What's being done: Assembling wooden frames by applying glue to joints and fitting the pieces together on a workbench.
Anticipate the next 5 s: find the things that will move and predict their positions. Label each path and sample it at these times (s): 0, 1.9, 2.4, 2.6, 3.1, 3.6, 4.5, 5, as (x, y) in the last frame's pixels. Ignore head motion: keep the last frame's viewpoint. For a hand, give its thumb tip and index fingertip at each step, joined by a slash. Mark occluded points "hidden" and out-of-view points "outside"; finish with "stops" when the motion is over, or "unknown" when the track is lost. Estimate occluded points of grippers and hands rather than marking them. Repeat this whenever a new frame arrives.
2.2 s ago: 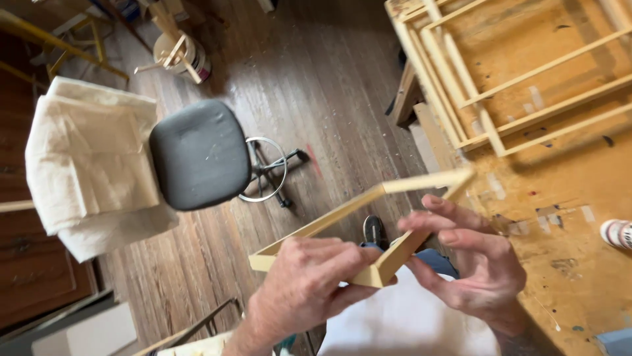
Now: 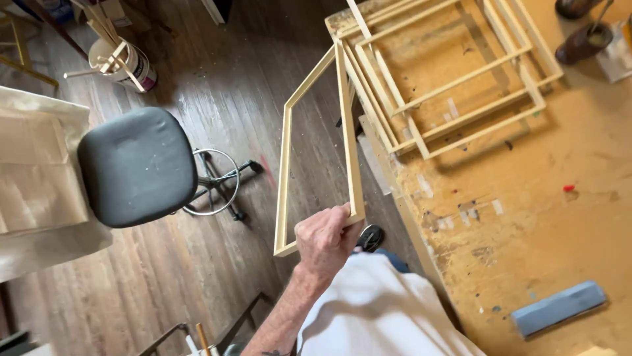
light wooden frame: (318, 148) (332, 151) (336, 150) (339, 156) (331, 159) (286, 128) (196, 174) (195, 191)
white glue bottle with red nozzle: hidden hidden hidden hidden (539, 229) (557, 246) (548, 239) (548, 239)
left hand: (356, 212)/(350, 217) (386, 231)/(381, 225) (390, 233)/(385, 226) (390, 233)/(383, 228) (304, 196)/(306, 206) (354, 215)/(356, 197) (385, 202)/(371, 201) (386, 212)/(374, 196)

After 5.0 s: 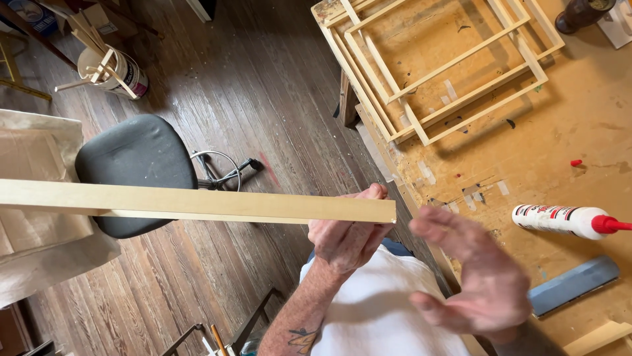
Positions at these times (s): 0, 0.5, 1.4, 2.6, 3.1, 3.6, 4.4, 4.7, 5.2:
light wooden frame: (193, 205) (196, 188) (201, 190) (258, 210) (278, 233) (282, 236) (294, 243) (301, 218) (286, 218)
left hand: (392, 209)/(378, 194) (396, 240)/(384, 220) (403, 222)/(390, 220) (316, 217)/(292, 205) (348, 240)/(325, 221) (350, 253)/(329, 230) (367, 259)/(342, 242) (307, 228)/(306, 228) (324, 264)/(315, 247)
right hand: (413, 298)/(457, 235) (432, 326)/(445, 216) (441, 269)/(476, 229) (413, 274)/(378, 195) (410, 291)/(385, 214) (416, 312)/(394, 266) (356, 216)/(354, 142) (380, 218)/(367, 161) (382, 284)/(360, 207)

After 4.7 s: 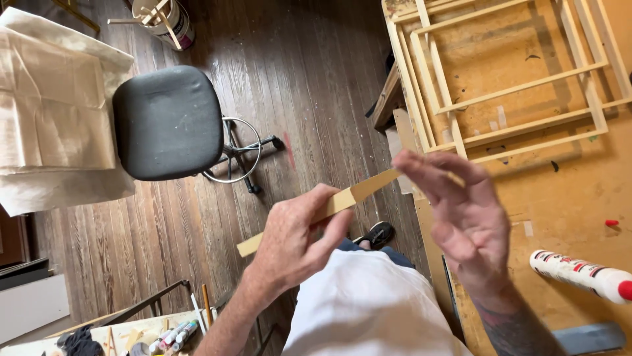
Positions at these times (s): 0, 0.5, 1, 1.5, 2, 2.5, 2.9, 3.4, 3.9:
light wooden frame: (341, 203) (336, 199) (338, 196) (324, 172) (330, 180) (329, 181) (329, 180) (323, 176) (326, 175)
left hand: (346, 214)/(342, 214) (362, 253)/(351, 234) (368, 255)/(352, 237) (376, 262)/(362, 239) (378, 264)/(362, 241) (375, 262)/(360, 241) (376, 262)/(359, 242) (376, 257)/(360, 236) (381, 254)/(361, 234)
right hand: (432, 223)/(437, 161) (422, 288)/(411, 206) (440, 320)/(430, 227) (441, 331)/(443, 236) outside/(437, 294) outside/(425, 260) outside/(447, 263) (423, 347)/(428, 260) (434, 344)/(401, 242)

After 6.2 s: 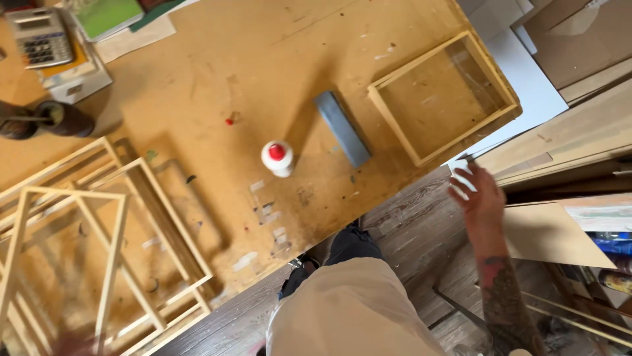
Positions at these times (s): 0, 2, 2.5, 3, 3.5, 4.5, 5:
light wooden frame: (442, 97) (237, 280) outside outside (233, 346) (304, 255) (304, 231)
white glue bottle with red nozzle: (278, 158) (278, 158) (278, 158) (278, 158) (294, 128) (342, 45) (348, 39)
right hand: (481, 171)/(469, 166) (262, 215)/(226, 188) (300, 185)/(269, 214) (299, 133)/(260, 149) (301, 104)/(267, 126) (363, 22)/(314, 44) unknown

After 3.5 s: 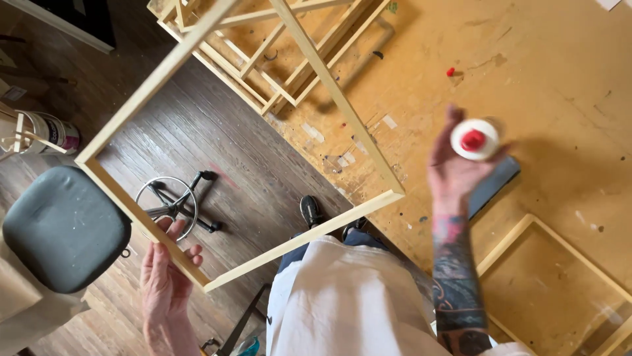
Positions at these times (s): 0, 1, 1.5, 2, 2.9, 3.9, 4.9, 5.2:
light wooden frame: (237, 143) (335, 188) (392, 179) (352, 143) (362, 141) (368, 137) stops
white glue bottle with red nozzle: (475, 139) (618, 165) (615, 172) (613, 177) hidden (545, 104) (541, 108) (541, 107)
left hand: (161, 242)/(169, 219) (227, 263)/(233, 238) (263, 295)/(273, 259) (283, 225)/(287, 207) (324, 198)/(323, 195) (333, 191)/(331, 191) stops
right hand: (511, 139)/(467, 110) outside/(608, 131) unknown

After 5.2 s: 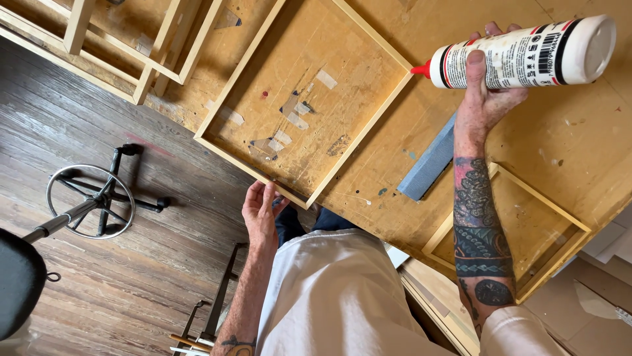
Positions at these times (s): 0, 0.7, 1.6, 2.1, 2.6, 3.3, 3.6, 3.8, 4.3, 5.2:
light wooden frame: (303, 99) (303, 99) (306, 96) (309, 95) (303, 105) (303, 104) (304, 104) (304, 103) (295, 99) (294, 84)
white glue bottle with red nozzle: (519, 56) (517, 55) (502, 104) (365, 176) (355, 178) (352, 178) (351, 178) (352, 180) (494, 76) (510, 44)
left hand: (270, 185)/(269, 183) (270, 184)/(268, 182) (273, 180)/(269, 180) (276, 171)/(276, 175) (276, 170)/(276, 175) (276, 170)/(276, 175) (276, 171)/(276, 175) (276, 171)/(276, 175) (280, 193)/(277, 182) (344, 145)/(342, 136)
right hand: (477, 52)/(516, 32) (473, 50)/(514, 30) (475, 107)/(517, 88) (341, 197)/(350, 153) (333, 195)/(340, 156) (328, 194)/(335, 156) (327, 196)/(335, 156) (326, 197)/(335, 155) (465, 110)/(498, 67) (404, 76)/(424, 24)

